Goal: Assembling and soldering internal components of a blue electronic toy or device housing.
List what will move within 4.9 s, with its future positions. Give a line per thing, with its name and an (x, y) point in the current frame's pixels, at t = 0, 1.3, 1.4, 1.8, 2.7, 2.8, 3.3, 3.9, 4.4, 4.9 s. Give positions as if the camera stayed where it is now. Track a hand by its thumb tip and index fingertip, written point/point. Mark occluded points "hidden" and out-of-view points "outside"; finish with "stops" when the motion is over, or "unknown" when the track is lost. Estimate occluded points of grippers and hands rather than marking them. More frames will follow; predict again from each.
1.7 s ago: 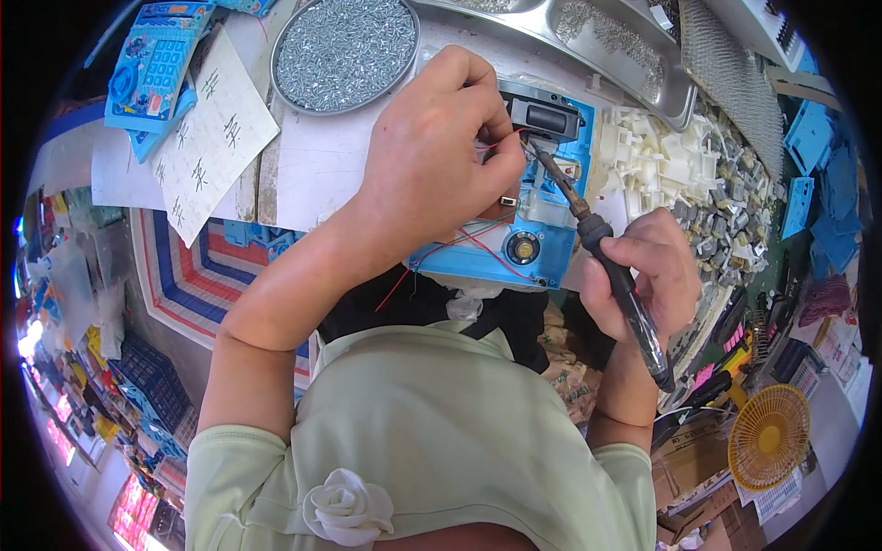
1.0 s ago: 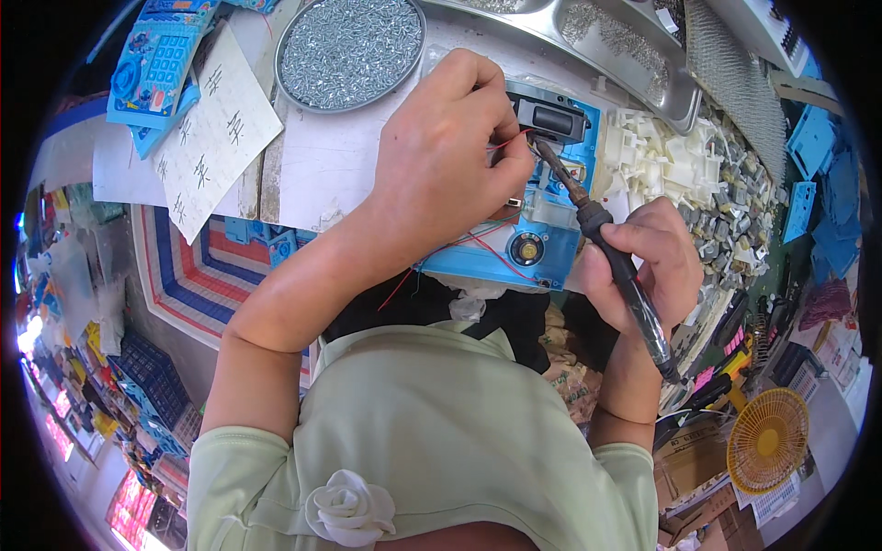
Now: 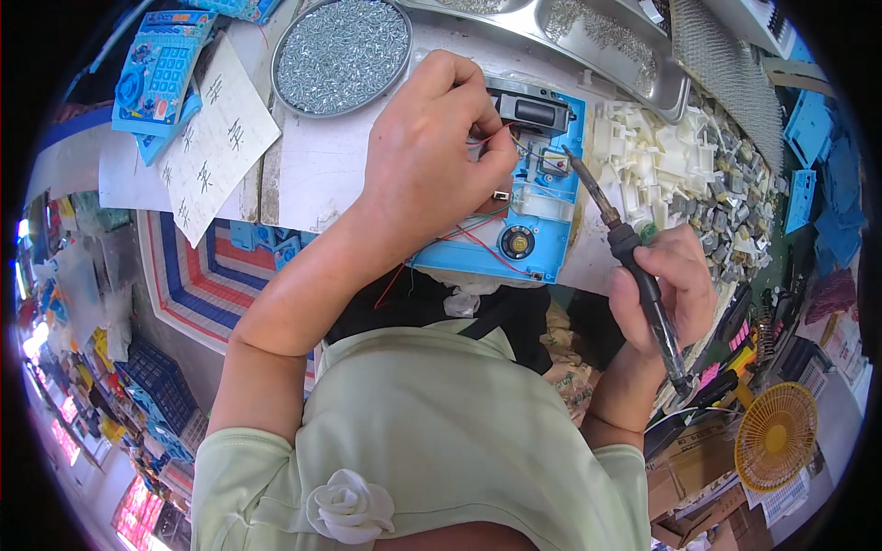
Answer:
black soldering iron: (631, 258) (637, 202) (679, 235) (629, 304) (609, 296) (609, 296) (635, 297) (627, 297) stops
thin red wire: (506, 125) (474, 119) stops
left hand: (491, 130)/(483, 126) (522, 183)/(527, 173) (514, 189)/(521, 179) (499, 218)/(510, 212) (495, 219)/(508, 210) (495, 222)/(507, 211) (495, 219)/(508, 211) (502, 222)/(507, 215) (505, 222)/(513, 217) (500, 230)/(507, 224)
right hand: (613, 261)/(645, 252) (570, 197)/(599, 156) (619, 236)/(662, 210) (613, 314)/(632, 293) (591, 303)/(604, 281) (593, 300)/(604, 278) (627, 304)/(639, 279) (609, 301)/(622, 273) (602, 299)/(612, 273) (595, 294)/(609, 272)

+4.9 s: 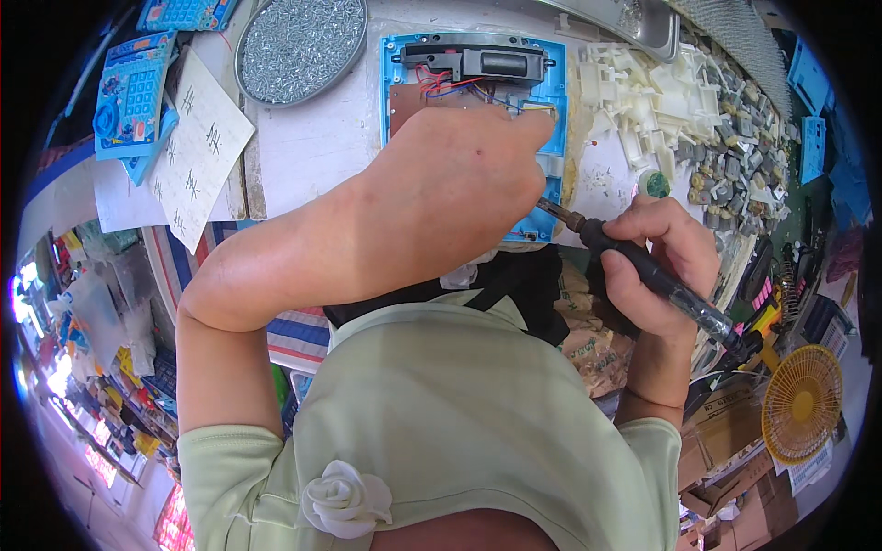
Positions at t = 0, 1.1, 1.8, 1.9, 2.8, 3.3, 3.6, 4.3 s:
black soldering iron: (622, 252) (776, 391) (790, 347) (790, 347) (790, 347) (657, 290) (615, 271) (601, 275)
left hand: (488, 193)/(494, 186) (468, 186)/(477, 179) (464, 189)/(496, 167) (477, 188)/(503, 172) (481, 182)/(490, 175) (484, 183)/(489, 180) (487, 182)/(493, 176) (495, 180)/(498, 171)
right hand: (600, 254)/(613, 229) (781, 380)/(783, 377) (601, 208)/(605, 185) (600, 207)/(603, 188) (778, 391)/(773, 380) (672, 329)/(681, 296) (620, 289)/(628, 261) (604, 291)/(615, 272)

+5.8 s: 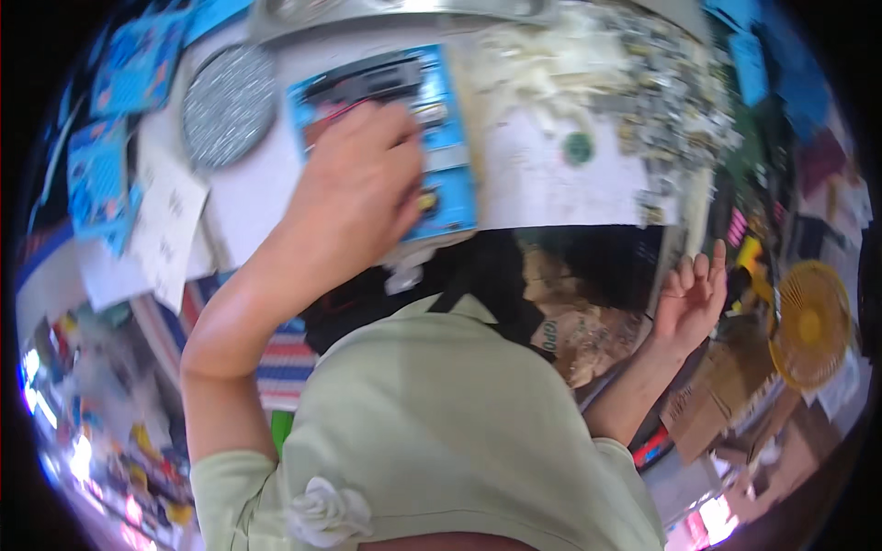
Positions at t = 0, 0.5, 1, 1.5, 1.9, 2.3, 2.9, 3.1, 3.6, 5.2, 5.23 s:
small round black and gold speaker: (426, 201) (424, 203) (425, 202) (425, 200) (437, 197) (442, 188) (426, 206) stops
left hand: (405, 190)/(404, 180) (388, 190)/(405, 164) (378, 191)/(394, 172) (386, 189)/(399, 163) (410, 185)/(419, 157) (414, 177)/(419, 155) (349, 169)/(374, 142) (372, 197)/(399, 177) (379, 208)/(400, 181) (396, 145)/(419, 114) (397, 146)/(421, 115)
right hand: (722, 273)/(715, 241) (441, 222)/(455, 205) (440, 217)/(452, 202) (445, 213)/(453, 200) (454, 210)/(468, 197) (465, 200)/(475, 187) (451, 218)/(453, 199) (443, 216)/(444, 199) (445, 212)/(447, 203) (459, 109)/(484, 116) (457, 109)/(482, 118)

